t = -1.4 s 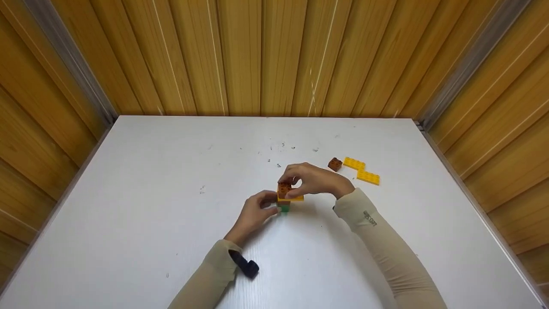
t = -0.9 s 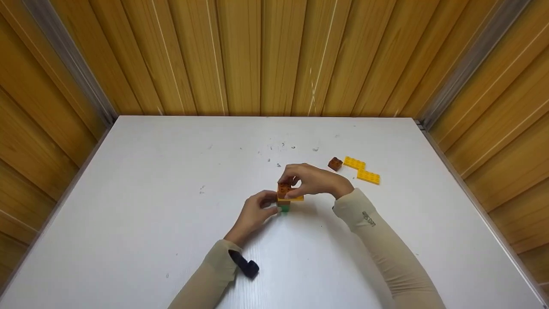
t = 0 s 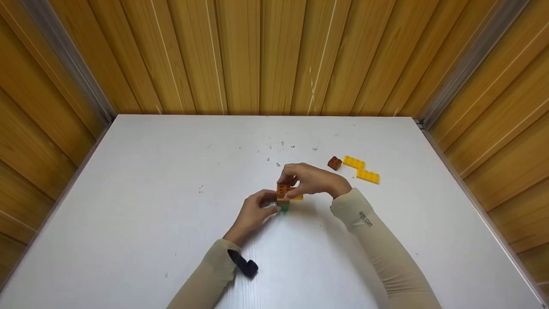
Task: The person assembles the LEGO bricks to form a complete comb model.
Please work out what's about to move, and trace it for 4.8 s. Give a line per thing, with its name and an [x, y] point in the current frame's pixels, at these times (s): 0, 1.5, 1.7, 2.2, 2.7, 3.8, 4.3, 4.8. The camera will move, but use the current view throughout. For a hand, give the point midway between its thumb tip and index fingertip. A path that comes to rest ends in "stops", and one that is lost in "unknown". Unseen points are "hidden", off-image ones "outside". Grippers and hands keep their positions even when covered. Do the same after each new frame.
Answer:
right hand: [287, 195] [288, 196] [288, 195] [297, 189] [314, 178] [348, 171] [359, 174] [367, 176]

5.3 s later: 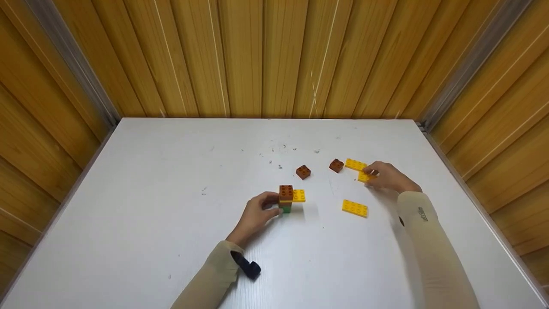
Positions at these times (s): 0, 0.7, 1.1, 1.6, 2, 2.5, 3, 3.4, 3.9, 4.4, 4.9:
yellow flat LEGO plate: [368, 178] [364, 181] [360, 181] [355, 179] [347, 177] [338, 177] [330, 177] [322, 179] [313, 180] [306, 182] [299, 185]
right hand: [370, 180] [365, 183] [361, 182] [356, 180] [348, 180] [338, 180] [330, 181] [321, 184] [312, 186] [303, 187] [297, 189]

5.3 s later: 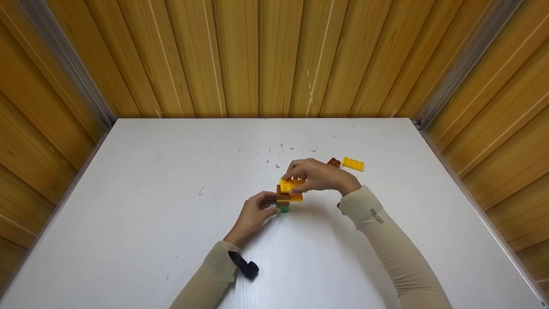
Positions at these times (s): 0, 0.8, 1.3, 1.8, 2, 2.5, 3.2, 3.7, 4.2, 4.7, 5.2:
right hand: [291, 190] [287, 192] [287, 193] [288, 194] [287, 194] [288, 194] [289, 194] [289, 191] [297, 177] [304, 171] [304, 170]

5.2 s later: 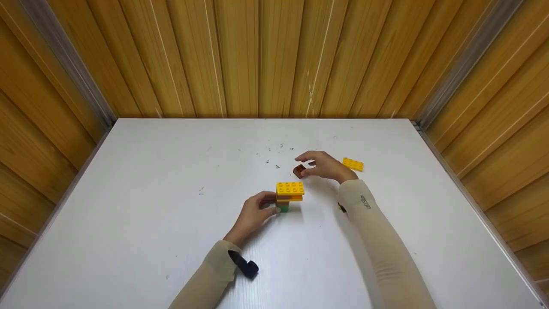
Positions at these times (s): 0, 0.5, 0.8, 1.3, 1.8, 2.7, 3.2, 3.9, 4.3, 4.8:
right hand: [304, 170] [302, 172] [303, 174] [306, 178] [307, 179] [307, 174] [307, 172] [302, 171] [298, 175] [294, 181]

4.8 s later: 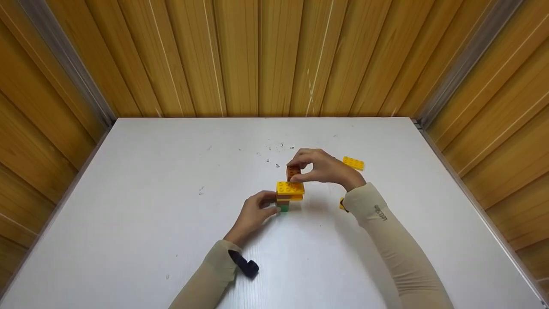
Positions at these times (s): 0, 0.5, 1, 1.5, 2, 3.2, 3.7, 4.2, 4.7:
brown square LEGO brick: [293, 173] [288, 179] [286, 182] stops
right hand: [294, 179] [289, 185] [286, 186] stops

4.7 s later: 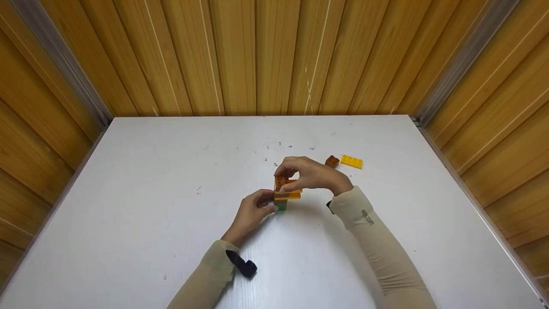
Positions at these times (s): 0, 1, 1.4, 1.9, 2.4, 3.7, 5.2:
yellow flat LEGO plate: [352, 161] [352, 161] [352, 161] [352, 161] [352, 161] [350, 161] [348, 173]
right hand: [284, 188] [299, 172] [314, 164] [332, 157] [343, 159] [353, 164] [350, 175]

